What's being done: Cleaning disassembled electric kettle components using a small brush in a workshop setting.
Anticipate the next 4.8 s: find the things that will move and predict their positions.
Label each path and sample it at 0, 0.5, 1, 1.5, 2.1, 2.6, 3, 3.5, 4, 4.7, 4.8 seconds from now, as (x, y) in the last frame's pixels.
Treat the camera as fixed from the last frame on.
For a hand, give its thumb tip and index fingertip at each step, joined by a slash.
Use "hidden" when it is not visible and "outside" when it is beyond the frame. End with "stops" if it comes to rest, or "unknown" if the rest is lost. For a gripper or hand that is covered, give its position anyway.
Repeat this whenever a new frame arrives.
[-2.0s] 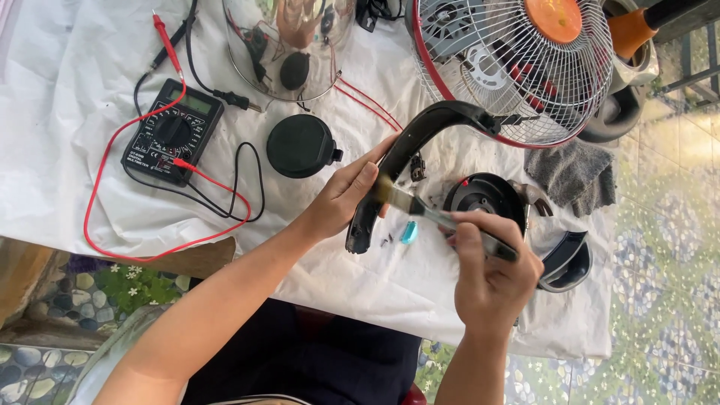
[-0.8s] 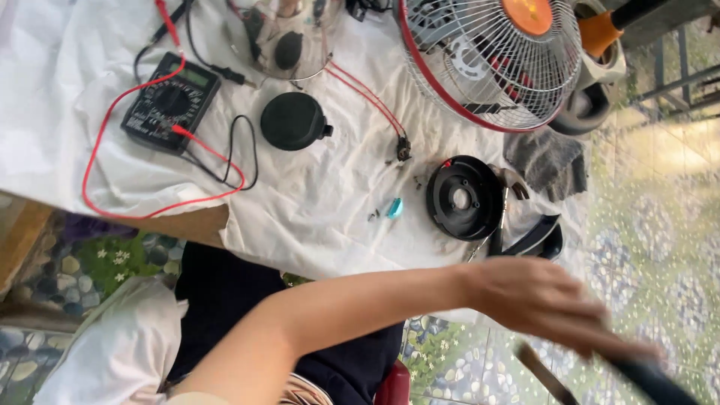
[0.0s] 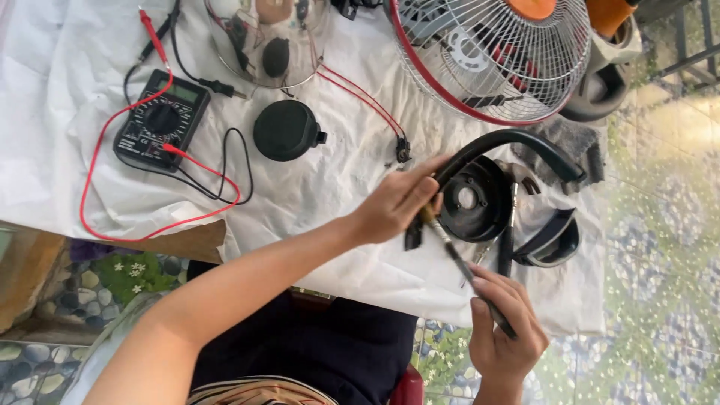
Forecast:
curved black kettle handle: (478, 146) (391, 127) (384, 128) (385, 131) (384, 132) (378, 123) (377, 123) (384, 123) stops
small paint brush with grey-green handle: (464, 268) (426, 241) (405, 232) (423, 212) (414, 219) (409, 228) (419, 197) (417, 201) (431, 184) (451, 166) (423, 177)
left hand: (436, 184)/(460, 158) (362, 151)/(388, 133) (354, 151)/(383, 134) (356, 152)/(383, 139) (355, 153)/(382, 140) (353, 152)/(378, 139) (352, 150)/(378, 138) (354, 152)/(381, 141) stops
right hand: (486, 305)/(491, 294) (443, 246)/(440, 235) (432, 236)/(428, 229) (439, 223)/(439, 215) (441, 231)/(433, 224) (440, 224)/(434, 219) (437, 218)/(435, 209) (445, 211)/(452, 200) (473, 193)/(470, 187) (466, 187)/(458, 180) (451, 185)/(442, 182)

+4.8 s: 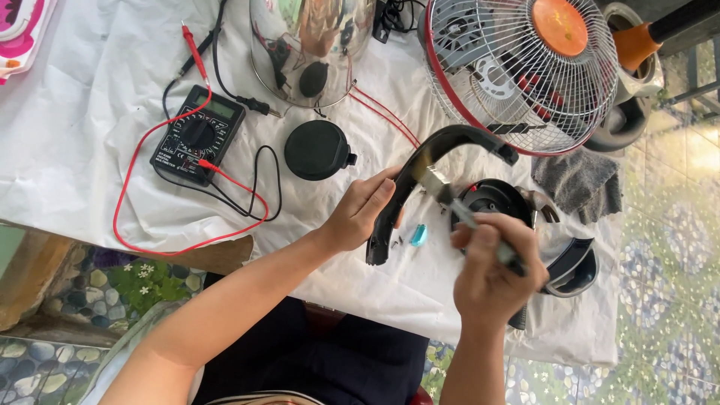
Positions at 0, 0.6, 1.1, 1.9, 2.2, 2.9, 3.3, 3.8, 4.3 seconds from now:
small paint brush with grey-green handle: (465, 215) (481, 218) (445, 262) (443, 261) (444, 280) (441, 274) (448, 264) (438, 272) (447, 267)
right hand: (495, 226)/(483, 220) (493, 242)/(477, 238) (478, 253)/(465, 249) (471, 266)/(463, 263) (468, 274)/(453, 272) (470, 270)/(454, 272) (466, 266)/(456, 263) (470, 263)/(461, 258) (482, 259)/(471, 255)

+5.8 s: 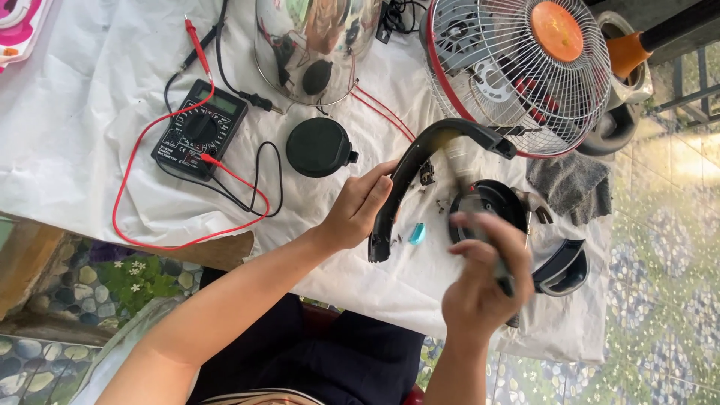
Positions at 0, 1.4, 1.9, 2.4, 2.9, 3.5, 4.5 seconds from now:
small paint brush with grey-green handle: (475, 208) (497, 236) (478, 240) (463, 243) (459, 236) (510, 215) (500, 206)
right hand: (473, 242)/(468, 225) (504, 249)/(501, 230) (498, 252)/(492, 232) (490, 247)/(477, 238) (497, 239)/(485, 232) (507, 241)/(496, 229) (496, 232)/(482, 219)

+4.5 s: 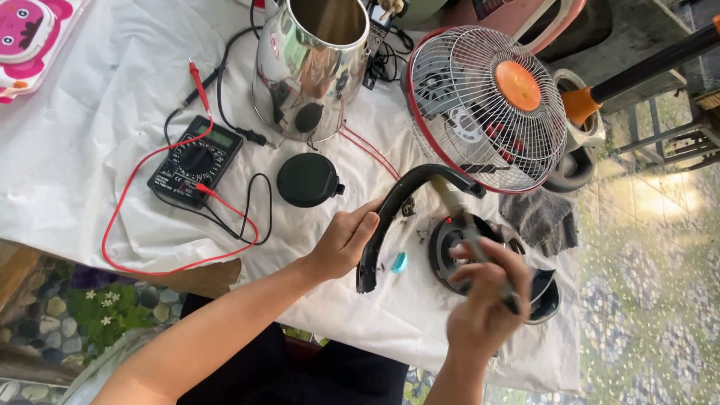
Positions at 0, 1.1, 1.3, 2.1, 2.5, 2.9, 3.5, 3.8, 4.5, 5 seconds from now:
curved black kettle handle: (397, 195) (400, 191) (399, 192) (398, 193) (404, 195) (408, 215) (421, 229) (415, 221) (612, 319) (505, 254)
small paint brush with grey-green handle: (474, 240) (427, 266) (425, 267) (443, 237) (432, 206) (457, 196) (505, 213) (495, 212) (670, 328) (541, 241)
left hand: (377, 217)/(396, 198) (378, 218)/(397, 201) (376, 217)/(396, 203) (377, 219)/(392, 191) (377, 219)/(396, 193) (389, 236)/(406, 201) (396, 252)/(413, 215) (393, 250)/(410, 213) (396, 241)/(406, 210) (398, 236)/(408, 210)
right hand: (472, 262)/(459, 251) (454, 268)/(441, 265) (437, 266)/(427, 262) (452, 259)/(447, 242) (416, 243)/(423, 219) (450, 229)/(465, 202) (464, 250)/(431, 272) (471, 255)/(445, 267) (604, 325)/(592, 321) (536, 287)/(520, 281)

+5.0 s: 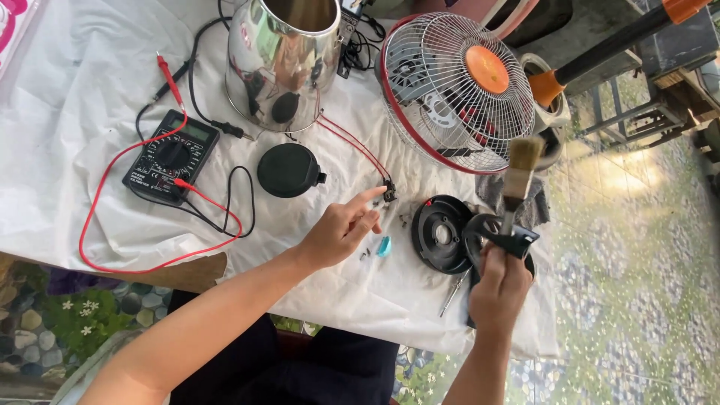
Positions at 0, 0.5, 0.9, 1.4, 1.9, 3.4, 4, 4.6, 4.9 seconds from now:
curved black kettle handle: (478, 228) (684, 278) (689, 295) (659, 302) (611, 228) (595, 304) (587, 303) (458, 201) (482, 269)
small paint brush with grey-green handle: (510, 214) (650, 256) (654, 274) (665, 296) (634, 261) (550, 259) (529, 245) (517, 241) (506, 244)
left hand: (375, 217)/(384, 192) (374, 217)/(383, 192) (373, 216)/(382, 190) (375, 216)/(386, 192) (374, 216)/(385, 193) (374, 217)/(386, 194) (374, 217)/(386, 195) (372, 215)/(385, 192) (360, 210)/(382, 188)
right hand: (508, 257)/(493, 252) (595, 279)/(583, 279) (604, 291)/(586, 287) (587, 303)/(563, 305) (575, 296)/(552, 298) (505, 290)/(489, 298) (490, 283)/(476, 289) (480, 286)/(468, 291) (479, 283)/(463, 295)

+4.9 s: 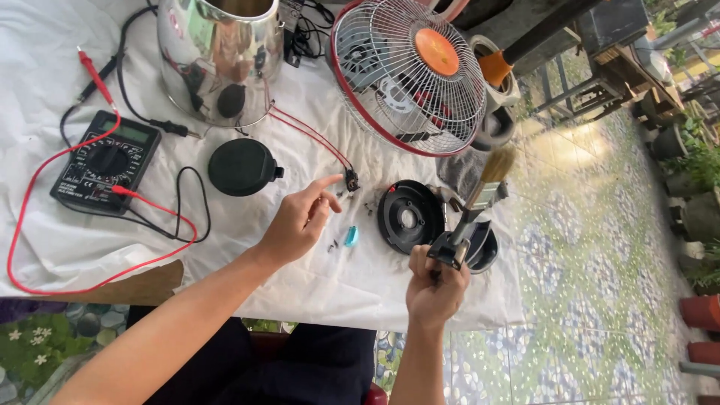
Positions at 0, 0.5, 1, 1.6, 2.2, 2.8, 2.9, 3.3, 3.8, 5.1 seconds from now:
curved black kettle handle: (446, 247) (369, 234) (316, 222) (308, 222) (311, 215) (312, 210) (312, 211) (310, 204) (294, 192) (387, 163)
small paint brush with grey-green handle: (466, 222) (393, 208) (362, 227) (353, 249) (352, 295) (352, 288) (364, 287) (370, 289) (418, 265) (514, 229)
left hand: (324, 202)/(344, 178) (355, 251)/(375, 196) (318, 189)/(336, 203) (308, 186)/(335, 190) (314, 199)/(338, 195) (313, 203)/(335, 196) (311, 203)/(334, 194) (306, 201)/(328, 186) (308, 197)/(297, 191) (381, 192)/(384, 176)
right hand: (443, 262)/(430, 274) (398, 254)/(398, 276) (373, 263)/(373, 241) (368, 267)/(363, 244) (359, 308)/(354, 290) (364, 305)/(357, 286) (370, 296)/(365, 279) (384, 302)/(378, 284) (435, 282)/(435, 269) (547, 259)/(544, 250)

